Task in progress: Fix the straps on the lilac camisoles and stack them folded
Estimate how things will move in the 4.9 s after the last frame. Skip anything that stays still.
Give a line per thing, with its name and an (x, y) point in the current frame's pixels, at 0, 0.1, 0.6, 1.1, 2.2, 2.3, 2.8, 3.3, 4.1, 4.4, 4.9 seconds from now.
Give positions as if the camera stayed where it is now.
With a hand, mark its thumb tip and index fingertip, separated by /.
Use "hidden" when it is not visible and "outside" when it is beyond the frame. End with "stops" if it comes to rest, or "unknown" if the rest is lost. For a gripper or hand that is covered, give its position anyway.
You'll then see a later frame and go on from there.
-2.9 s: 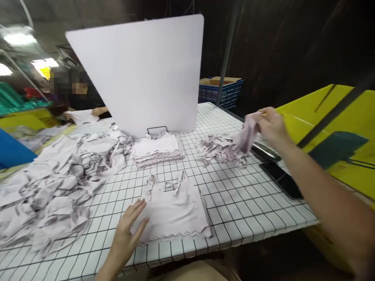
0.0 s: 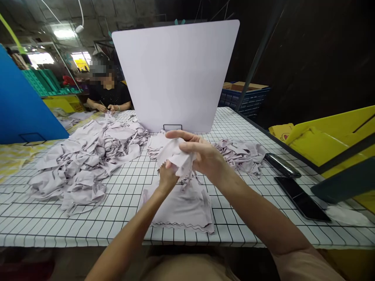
lilac camisole: (176, 158) (182, 153) (241, 160) (232, 183) (227, 185) (227, 186) (224, 176) (229, 159) (200, 152) (188, 136) (167, 135)
left hand: (183, 168)/(180, 157) (182, 169)/(180, 155) (221, 175)/(219, 179) (217, 190)/(215, 196) (223, 191)/(218, 191) (222, 177)/(221, 180) (210, 161)/(209, 166) (198, 141)/(198, 142) (204, 140)/(202, 142) (174, 117)/(170, 125) (144, 129)/(136, 132)
right hand: (180, 144)/(168, 134) (187, 139)/(180, 131) (268, 153)/(267, 151) (230, 187)/(222, 188) (228, 176)/(224, 174) (227, 176)/(224, 174) (256, 157)/(255, 158) (307, 152)/(306, 156) (210, 132)/(205, 130) (206, 119)/(204, 120) (193, 122)/(197, 121)

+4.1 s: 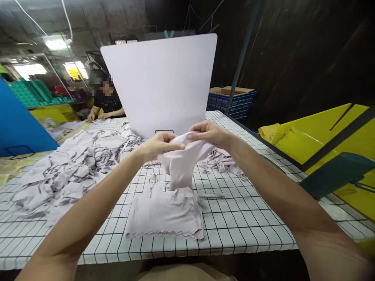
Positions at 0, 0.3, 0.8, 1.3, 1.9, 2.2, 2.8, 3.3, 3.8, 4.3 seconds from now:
lilac camisole: (183, 158) (169, 144) (146, 144) (159, 150) (159, 139) (158, 141) (158, 145) (159, 166) (164, 204) (162, 206)
left hand: (185, 147)/(185, 148) (154, 127)/(152, 134) (123, 140)/(117, 143) (117, 146)/(114, 150) (128, 132)/(125, 141) (123, 129)/(122, 137) (128, 135)/(126, 133) (129, 165)/(129, 163) (128, 218)/(137, 217) (140, 204)/(146, 199)
right hand: (190, 139)/(188, 137) (183, 128)/(184, 128) (170, 131)/(176, 129) (195, 112)/(191, 119) (194, 110)/(197, 118) (190, 124)/(193, 129) (187, 129)/(187, 126) (185, 163)/(189, 165) (194, 213)/(192, 212) (184, 213)/(175, 196)

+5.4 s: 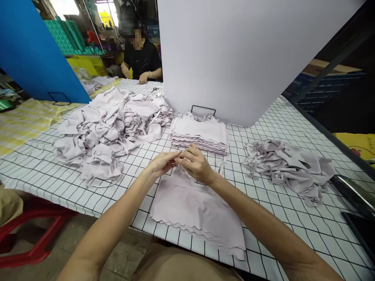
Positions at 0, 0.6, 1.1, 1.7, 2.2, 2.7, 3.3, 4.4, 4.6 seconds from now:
left hand: (181, 150)/(179, 156) (191, 164)/(187, 166) (182, 168)/(180, 164) (182, 188)/(180, 180) (184, 189)/(181, 190) stops
right hand: (180, 160)/(174, 161) (182, 162)/(178, 157) (181, 166)/(177, 168) (190, 167)/(190, 168) (183, 183)/(183, 186) (181, 184)/(182, 187) (181, 185)/(181, 188) (185, 185)/(189, 194) (181, 181)/(185, 180)

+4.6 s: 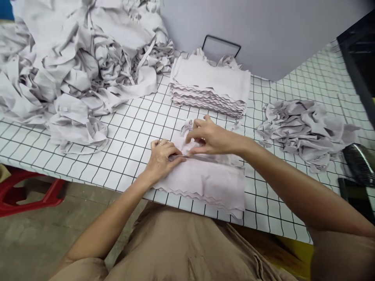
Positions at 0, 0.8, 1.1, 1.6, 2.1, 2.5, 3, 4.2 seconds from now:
lilac camisole: (202, 173) (200, 172) (200, 171) (213, 176) (227, 188) (233, 195) (221, 191) (204, 178)
left hand: (185, 158)/(181, 158) (184, 148)/(182, 140) (222, 146)/(220, 144) (258, 130)/(244, 136) (279, 130)/(260, 128) (275, 151)/(257, 144) (257, 154)/(242, 149) (217, 164)/(215, 165)
right hand: (185, 149)/(190, 148) (235, 107)/(226, 108) (244, 121)/(240, 128) (238, 126)/(238, 126) (257, 141)/(252, 138) (271, 144)/(261, 143) (253, 148)/(240, 142) (228, 161)/(226, 165)

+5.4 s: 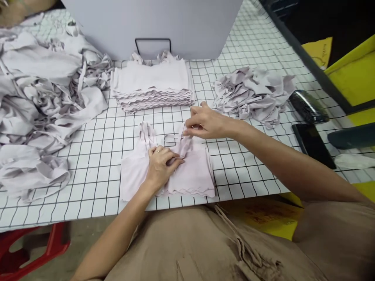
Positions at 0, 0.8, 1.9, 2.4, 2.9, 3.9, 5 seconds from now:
lilac camisole: hidden hidden (319, 93) (162, 79) hidden hidden (176, 109)
left hand: (182, 159)/(179, 160) (135, 178)/(129, 158) (305, 146)/(277, 109) unknown
right hand: (182, 136)/(194, 137) (224, 146)/(219, 132) unknown

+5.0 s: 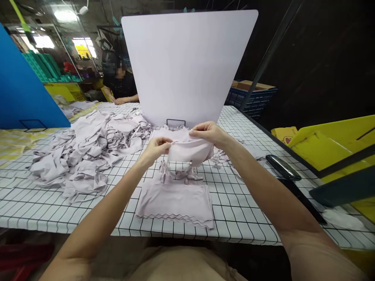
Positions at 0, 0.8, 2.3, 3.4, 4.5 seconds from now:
lilac camisole: (189, 149) (191, 135) (193, 168) (179, 122) (176, 195)
left hand: (176, 140)/(174, 136) (161, 118)/(158, 120) (174, 169)/(169, 168) (146, 119)/(143, 114) (141, 199)/(151, 199)
right hand: (186, 133)/(189, 138) (213, 127)/(218, 129) (224, 157)/(222, 157) (213, 119)/(215, 116) (204, 209)/(206, 209)

